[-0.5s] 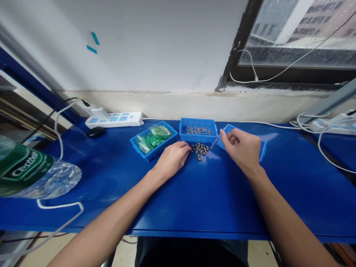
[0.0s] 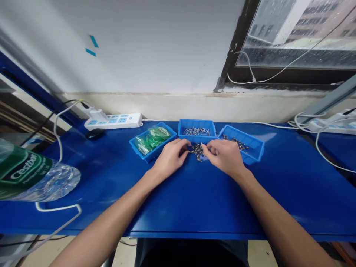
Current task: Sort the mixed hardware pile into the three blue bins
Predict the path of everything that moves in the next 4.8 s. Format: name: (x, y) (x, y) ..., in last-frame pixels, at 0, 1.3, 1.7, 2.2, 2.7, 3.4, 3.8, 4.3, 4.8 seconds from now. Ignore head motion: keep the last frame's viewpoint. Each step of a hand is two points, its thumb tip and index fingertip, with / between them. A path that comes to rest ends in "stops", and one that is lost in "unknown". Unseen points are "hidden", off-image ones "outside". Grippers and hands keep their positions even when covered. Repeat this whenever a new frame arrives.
small dark screw: hidden (192, 152) (197, 153) (222, 132) hidden hidden hidden hidden hidden
small dark screw: hidden hidden hidden hidden (192, 152) (204, 145) (224, 132) hidden hidden
small dark screw: hidden hidden hidden hidden hidden hidden hidden (195, 150) (209, 139)
left hand: (188, 152)/(192, 147) (190, 153)/(194, 149) (198, 153)/(196, 145) (191, 156)/(195, 155) (192, 155)/(192, 151) (190, 152)/(199, 146) (190, 155)/(194, 154) (194, 152)/(195, 142) (193, 155)/(201, 150)
right hand: (205, 147)/(208, 153) (213, 140)/(216, 150) (198, 155)/(198, 156) (223, 134)/(227, 145) (207, 146)/(211, 153) (206, 148)/(208, 153) (224, 134)/(229, 146) (203, 154)/(198, 151) (212, 143)/(212, 146)

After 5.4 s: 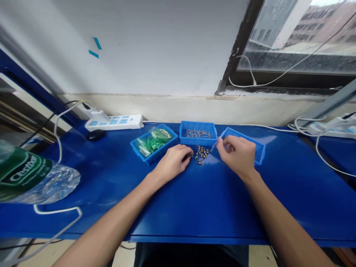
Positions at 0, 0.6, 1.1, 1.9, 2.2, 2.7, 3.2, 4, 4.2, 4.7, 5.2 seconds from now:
small dark screw: (192, 156) (198, 154) (223, 137) hidden hidden hidden hidden hidden hidden hidden hidden
small dark screw: hidden hidden hidden (194, 152) (198, 155) (203, 155) hidden hidden hidden hidden hidden
small dark screw: hidden hidden hidden hidden hidden (203, 169) (203, 169) (207, 167) (218, 147) hidden hidden
small dark screw: hidden hidden hidden hidden hidden hidden hidden hidden (195, 158) (199, 155) (222, 140)
left hand: (190, 157)/(194, 157) (198, 153)/(191, 151) (190, 159)/(201, 153) (192, 156)/(197, 151) (198, 155)/(198, 143) (192, 156)/(197, 151) (204, 172)/(203, 154) (191, 159)/(197, 157) (192, 158)/(198, 157) (201, 156)/(198, 148) (199, 163)/(204, 158)
right hand: (220, 140)/(225, 151) (200, 157)/(202, 159) (220, 141)/(225, 150) (213, 146)/(212, 149) (202, 158)/(200, 156) (207, 158)/(203, 157) (219, 171)/(214, 166) (214, 171)/(209, 174) (221, 151)/(217, 149) (202, 161)/(198, 157) (222, 146)/(227, 152)

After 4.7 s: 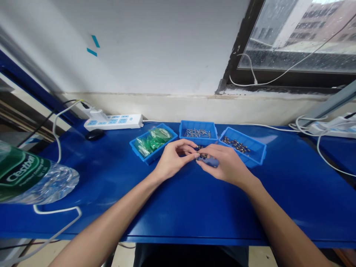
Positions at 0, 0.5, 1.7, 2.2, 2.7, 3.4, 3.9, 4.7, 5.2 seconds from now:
small dark screw: (199, 155) (222, 140) hidden hidden hidden hidden hidden hidden hidden
small dark screw: hidden hidden (200, 157) (226, 136) hidden hidden hidden hidden hidden
small dark screw: hidden hidden hidden (196, 162) (198, 158) (225, 134) hidden hidden hidden
left hand: (201, 156)/(198, 148) (199, 163)/(204, 158) (201, 158)/(199, 153) (194, 162)/(199, 162) (198, 158)/(199, 158) (197, 163)/(206, 153) (189, 157)/(194, 156) (198, 156)/(201, 148) (193, 160)/(200, 153)
right hand: (202, 162)/(198, 157) (222, 146)/(227, 152) (204, 160)/(201, 161) (226, 138)/(231, 148) (203, 161)/(200, 158) (225, 137)/(228, 147) (204, 157)/(201, 146) (217, 142)/(214, 140) (216, 162)/(207, 160)

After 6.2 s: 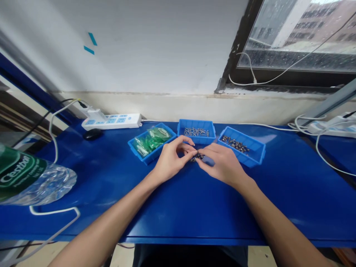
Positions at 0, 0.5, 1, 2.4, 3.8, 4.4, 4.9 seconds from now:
small dark screw: (197, 153) (226, 136) hidden hidden hidden hidden hidden
small dark screw: hidden hidden hidden hidden (196, 154) (219, 137) hidden
left hand: (198, 153)/(195, 146) (191, 158)/(195, 156) (190, 155)/(195, 150) (191, 155)/(196, 149) (195, 155)/(191, 152) (196, 161)/(199, 158) (191, 159)/(192, 159)
right hand: (200, 158)/(197, 156) (226, 137)/(229, 148) (209, 149)/(210, 154) (209, 150)/(209, 153) (202, 156)/(198, 148) (219, 140)/(222, 149) (217, 142)/(224, 154)

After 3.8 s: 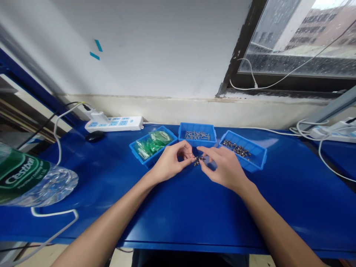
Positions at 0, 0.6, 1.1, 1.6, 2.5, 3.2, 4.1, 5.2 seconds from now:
small dark screw: (196, 158) (220, 141) hidden hidden hidden hidden hidden hidden
small dark screw: hidden hidden (191, 160) (198, 157) hidden hidden hidden hidden
small dark screw: hidden hidden hidden hidden (196, 158) (212, 149) hidden hidden
left hand: (196, 159)/(192, 156) (197, 164)/(200, 161) (191, 162)/(193, 163) (198, 156)/(194, 157) (196, 159)/(195, 156) (196, 160)/(205, 153) (198, 159)/(197, 152) (191, 161)/(195, 162)
right hand: (203, 159)/(199, 152) (220, 144)/(223, 153) (218, 146)/(224, 159) (200, 160)/(201, 164) (207, 155)/(207, 155) (213, 151)/(216, 159) (203, 160)/(200, 152) (213, 148)/(220, 160)

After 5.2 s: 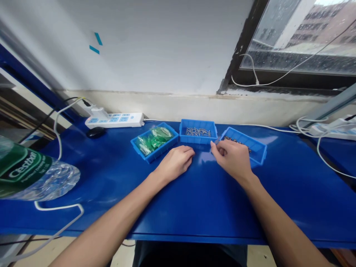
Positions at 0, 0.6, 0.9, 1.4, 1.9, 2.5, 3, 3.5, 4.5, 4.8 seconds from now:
small dark screw: hidden (199, 151) (200, 152) (222, 137) hidden hidden hidden hidden hidden hidden
small dark screw: hidden hidden hidden hidden (196, 152) (200, 154) (221, 142) hidden hidden hidden
left hand: (192, 157)/(196, 158) (200, 154)/(200, 145) (200, 153)/(200, 148) (203, 167)/(208, 161) (194, 153)/(200, 154) (200, 154)/(201, 146) (197, 155)/(199, 139) (198, 158)/(198, 138) (192, 154)/(191, 156) (194, 153)/(196, 151)
right hand: (214, 144)/(220, 156) (202, 157)/(201, 154) (204, 155)/(203, 156) (223, 138)/(229, 151) (215, 144)/(220, 154) (201, 158)/(205, 164) (222, 142)/(224, 143) (220, 143)/(220, 144) (201, 155)/(209, 164) (200, 155)/(205, 162)

